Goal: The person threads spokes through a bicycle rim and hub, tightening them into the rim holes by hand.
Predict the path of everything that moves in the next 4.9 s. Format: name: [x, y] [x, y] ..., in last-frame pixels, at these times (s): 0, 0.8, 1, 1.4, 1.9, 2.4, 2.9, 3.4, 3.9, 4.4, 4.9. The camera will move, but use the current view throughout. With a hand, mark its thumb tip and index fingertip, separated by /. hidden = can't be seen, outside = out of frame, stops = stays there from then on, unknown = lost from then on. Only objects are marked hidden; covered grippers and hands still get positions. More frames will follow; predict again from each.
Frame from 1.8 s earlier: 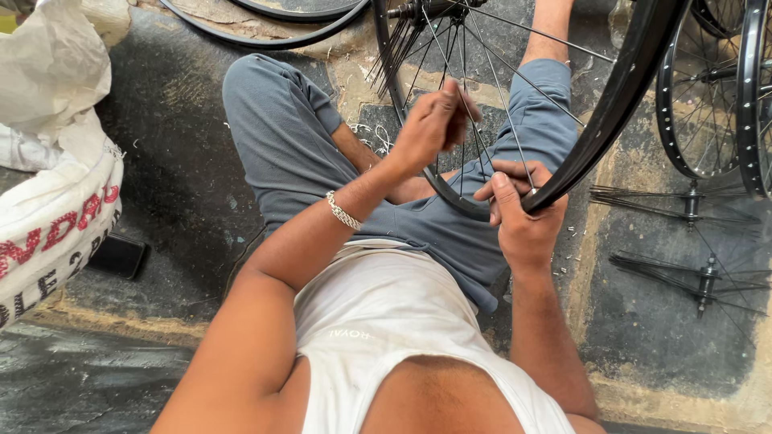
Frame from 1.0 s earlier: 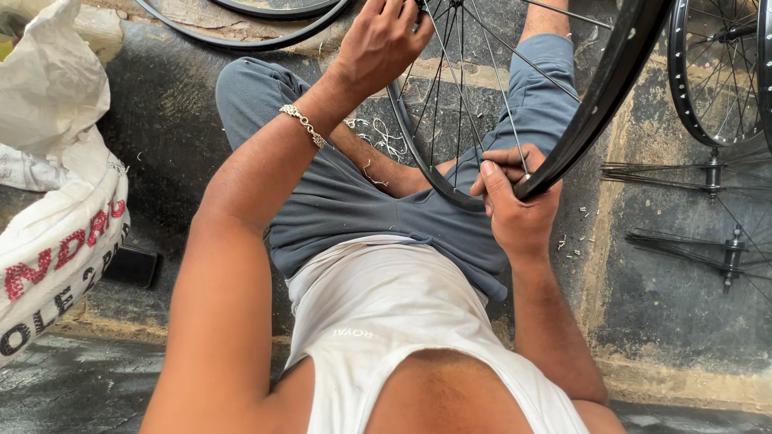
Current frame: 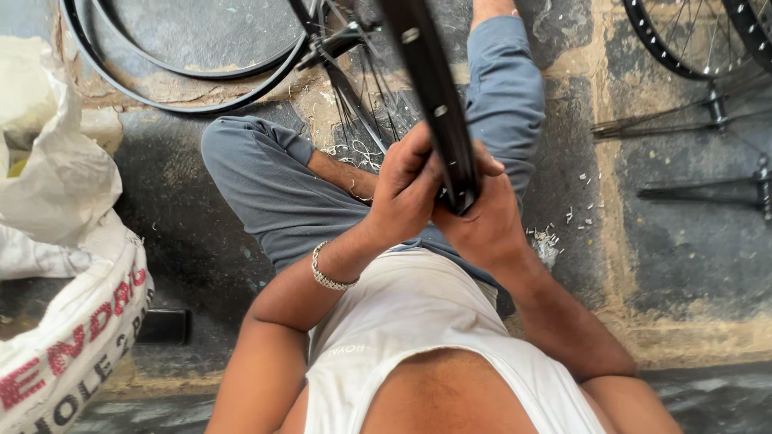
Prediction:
black spoked bicycle wheel: [404, 84] [436, 85] [439, 88] [398, 77] [385, 97] [403, 109] [403, 111] [394, 110] [388, 105] [385, 95] [380, 96]
small silver spoke nipple: hidden hidden hidden hidden hidden hidden [491, 187] [430, 203] hidden hidden hidden
left hand: [443, 150]/[462, 143] [449, 191]/[450, 190] [443, 192]/[443, 188] [417, 159]/[436, 142] [414, 164]/[434, 162] [411, 184]/[432, 186] [411, 183]/[430, 186] [408, 185]/[426, 187] [406, 187]/[428, 186] [418, 192]/[437, 188] [419, 181]/[436, 187]
right hand: [427, 198]/[439, 163] [573, 220]/[595, 212] [574, 216]/[589, 204] [573, 215]/[577, 214] [592, 212]/[588, 211] [570, 162]/[567, 159] [499, 200]/[490, 187] [432, 212]/[445, 203] [418, 208]/[425, 201] stops

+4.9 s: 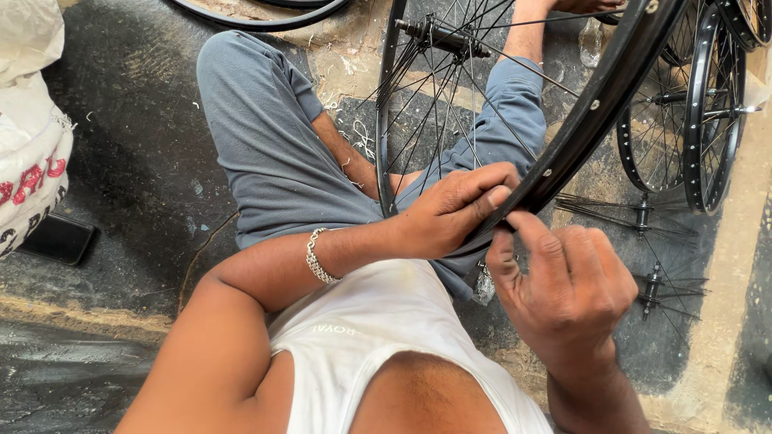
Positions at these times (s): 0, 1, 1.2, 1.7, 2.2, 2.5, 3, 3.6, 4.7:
black spoked bicycle wheel: [507, 99] [519, 102] [521, 104] [495, 100] [499, 89] [502, 90] [507, 94] [517, 111] [509, 110]
left hand: [511, 194]/[510, 205] [518, 185]/[521, 203] [511, 189]/[513, 203] [479, 176]/[495, 190] [543, 116]/[566, 121] [523, 144]/[554, 97] [470, 204]/[481, 174] [480, 201]/[481, 199] [484, 201]/[495, 204]
right hand: [506, 220]/[522, 215] [510, 217]/[527, 214] [509, 218]/[529, 219] [453, 265]/[447, 254] [446, 283]/[435, 273] [458, 273]/[452, 266] [529, 247]/[515, 232] [539, 241]/[530, 227] [491, 234]/[503, 229]

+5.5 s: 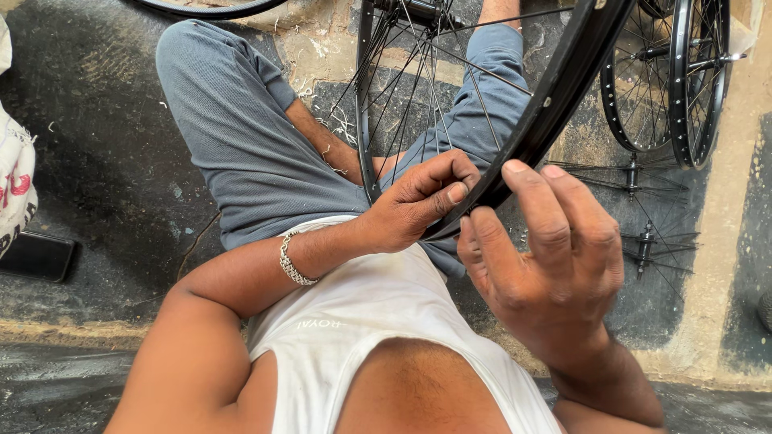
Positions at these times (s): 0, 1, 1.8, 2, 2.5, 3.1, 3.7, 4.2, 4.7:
black spoked bicycle wheel: [480, 90] [473, 88] [479, 83] [479, 82] [472, 79] [476, 79] [476, 81] [478, 79] [481, 73]
left hand: [461, 192]/[472, 193] [454, 190]/[470, 190] [463, 189]/[472, 193] [464, 190]/[478, 190] [457, 200]/[469, 196] [466, 192]/[478, 192] [470, 177]/[485, 186] [474, 173]/[479, 188] [472, 167]/[479, 182]
right hand: [472, 210]/[486, 209] [458, 220]/[474, 212] [458, 212]/[480, 206] [458, 208]/[479, 202] [464, 213]/[474, 209] [463, 208]/[481, 204] [464, 199]/[480, 197] [465, 199]/[487, 197] [428, 227]/[502, 191]

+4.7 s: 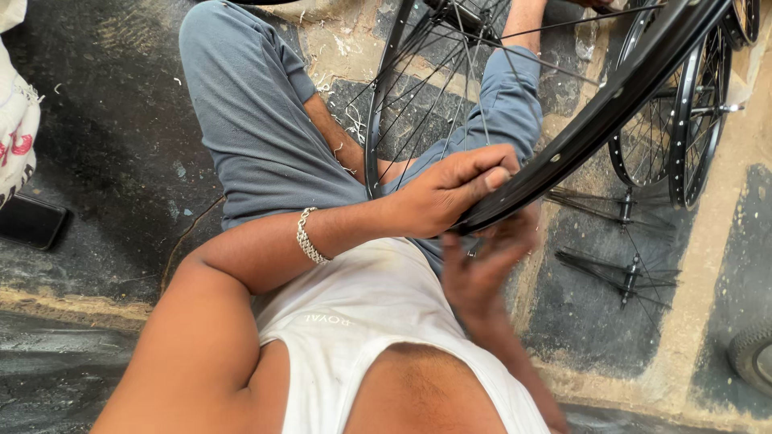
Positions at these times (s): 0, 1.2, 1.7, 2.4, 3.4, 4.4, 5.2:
black spoked bicycle wheel: [525, 90] [631, 74] [657, 75] [612, 90] [569, 111] [565, 116] [558, 117]
left hand: [504, 179]/[505, 194] [712, 78]/[750, 45] [736, 113]/[765, 131] [514, 139]/[531, 97] [488, 95]/[477, 117] [475, 64]/[485, 52] [464, 60]/[477, 49]
right hand: [445, 233]/[524, 206] [515, 228]/[587, 200] [534, 257]/[599, 222] [546, 247]/[565, 212] [453, 211]/[463, 194] [472, 207]/[478, 197] [490, 201]/[498, 191]

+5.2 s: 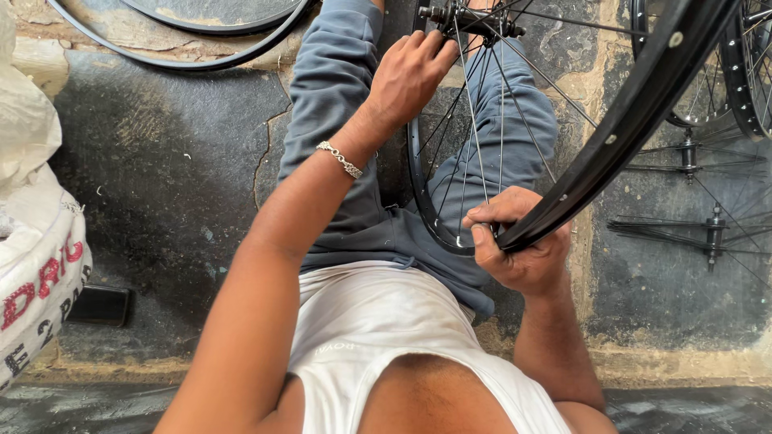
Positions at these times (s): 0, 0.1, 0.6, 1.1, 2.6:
left hand: [438, 58]/[448, 43] [437, 57]/[447, 42] [434, 60]/[444, 45] [435, 61]/[447, 48] [421, 61]/[438, 44]
right hand: [480, 223]/[483, 214] [481, 221]/[484, 212] [490, 218]/[488, 210] [492, 217]/[491, 210] [495, 211]/[496, 204]

